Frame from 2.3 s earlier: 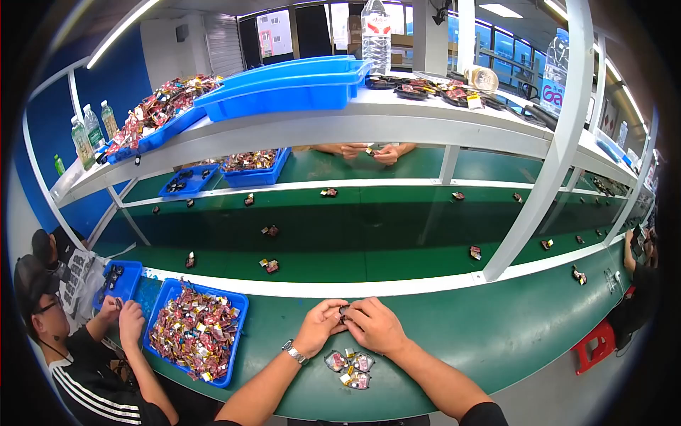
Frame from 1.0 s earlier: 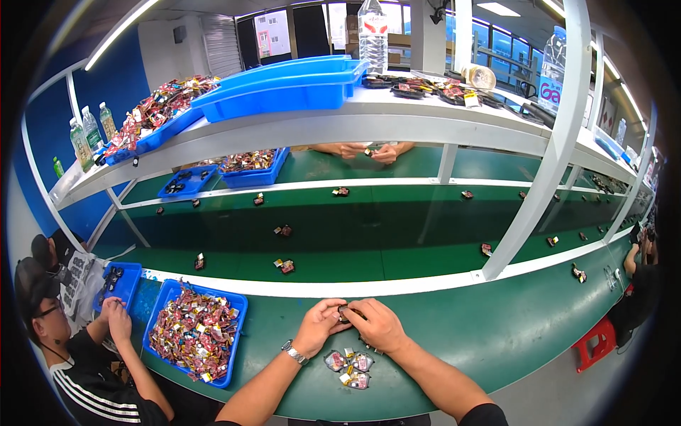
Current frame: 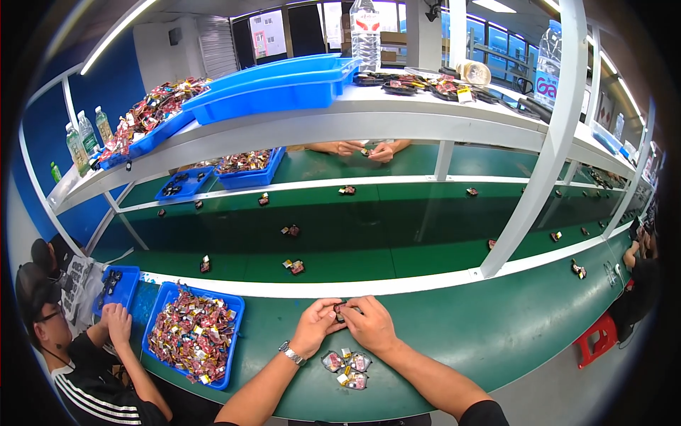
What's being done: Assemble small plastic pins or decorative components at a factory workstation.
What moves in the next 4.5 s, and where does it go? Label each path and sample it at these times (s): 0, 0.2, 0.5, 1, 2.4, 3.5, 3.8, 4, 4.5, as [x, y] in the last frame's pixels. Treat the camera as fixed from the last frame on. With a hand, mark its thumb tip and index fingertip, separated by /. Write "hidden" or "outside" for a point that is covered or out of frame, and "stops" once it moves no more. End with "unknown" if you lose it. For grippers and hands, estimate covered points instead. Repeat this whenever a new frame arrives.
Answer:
small black casing with red circuit board: [340, 312] [339, 310] [357, 272] [396, 259] stops
small black casing with red circuit board: [296, 267] [296, 267] [296, 267] [304, 267] [343, 313] stops
left hand: [335, 312]/[339, 302] [331, 311]/[336, 301] [318, 300]/[318, 288] [310, 294]/[311, 290] [340, 322]/[347, 307] [333, 317]/[341, 308] stops
right hand: [347, 315]/[344, 310] [341, 319]/[340, 308] [351, 274]/[352, 265] [314, 271]/[325, 255] [347, 323]/[347, 317] [342, 323]/[340, 316] stops

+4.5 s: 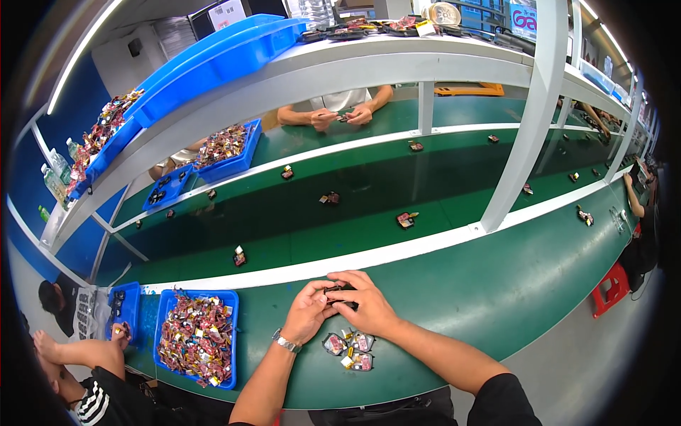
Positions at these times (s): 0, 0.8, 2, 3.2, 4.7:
small black casing with red circuit board: [335, 293] [337, 290] [328, 294] [322, 249] [334, 257]
small black casing with red circuit board: [331, 198] [331, 198] [331, 198] [331, 198] [321, 319]
left hand: [325, 296]/[332, 284] [325, 293]/[330, 281] [328, 292]/[334, 281] [321, 286]/[326, 271] [329, 292]/[341, 282]
right hand: [337, 305]/[332, 295] [339, 300]/[332, 290] [342, 297]/[337, 288] [338, 260]/[338, 254] [357, 305]/[335, 286]

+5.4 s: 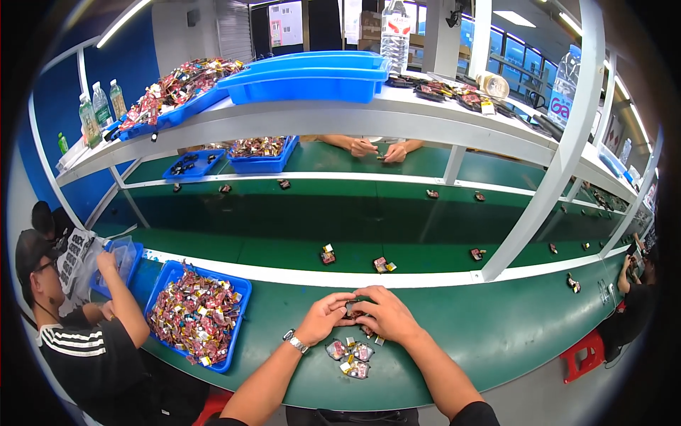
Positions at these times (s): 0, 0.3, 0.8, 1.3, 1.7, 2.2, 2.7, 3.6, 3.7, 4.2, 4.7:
small black casing with red circuit board: [352, 309] [353, 309] [356, 306] [363, 307] [364, 303] [364, 304] [363, 301] [357, 302] [357, 300] [357, 301] [353, 295]
right hand: [359, 321]/[359, 311] [359, 322]/[354, 313] [360, 318]/[357, 313] [358, 319]/[356, 314] [353, 318]/[350, 311] [354, 319]/[350, 310] [354, 318]/[350, 308] [356, 314]/[353, 306] [356, 314]/[353, 307] [358, 315]/[355, 306] [346, 313]/[347, 300]

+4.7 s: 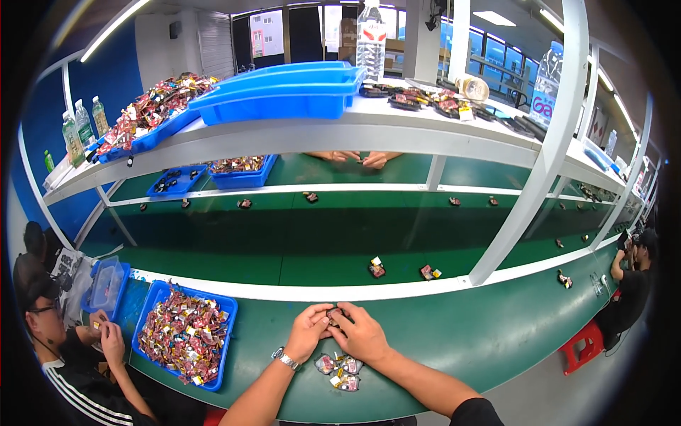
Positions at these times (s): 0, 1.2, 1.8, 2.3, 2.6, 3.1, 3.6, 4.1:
small black casing with red circuit board: [334, 316] [429, 262] stops
small black casing with red circuit board: [377, 269] [344, 319] [336, 322] [334, 319] [334, 320] [338, 321] stops
right hand: [334, 328]/[334, 315] [351, 328]/[349, 298] [333, 328]/[337, 309] [340, 325]/[335, 316] [341, 326]/[340, 321] [344, 326]/[342, 320] [344, 332]/[342, 328] [337, 331]/[336, 324]

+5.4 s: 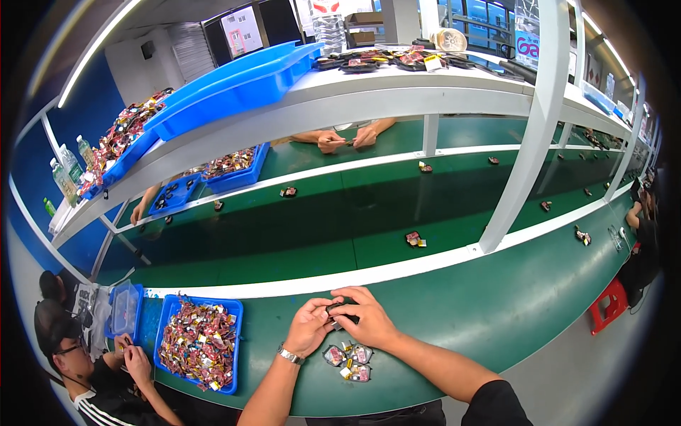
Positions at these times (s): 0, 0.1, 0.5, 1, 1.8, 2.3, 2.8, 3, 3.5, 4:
small black casing with red circuit board: [336, 311] [337, 311] [330, 310] [323, 312] [325, 310] [359, 253] stops
small black casing with red circuit board: [365, 328] [365, 328] [365, 328] [365, 328] [365, 328] [365, 328] [366, 330] [355, 324] [347, 319] [345, 318]
left hand: [325, 312]/[329, 303] [325, 312]/[329, 303] [327, 309]/[328, 300] [329, 309]/[331, 298] [329, 307]/[331, 298] [326, 302]/[329, 289] [334, 308]/[339, 298] [343, 314]/[351, 302] [341, 317]/[349, 300] [340, 320]/[348, 305]
right hand: [338, 319]/[332, 312] [339, 319]/[332, 312] [337, 318]/[330, 309] [341, 315]/[336, 308] [337, 316]/[333, 304] [366, 253]/[370, 239] [368, 323]/[366, 317] [358, 315]/[356, 311] [363, 327]/[349, 315] [352, 328]/[347, 322]

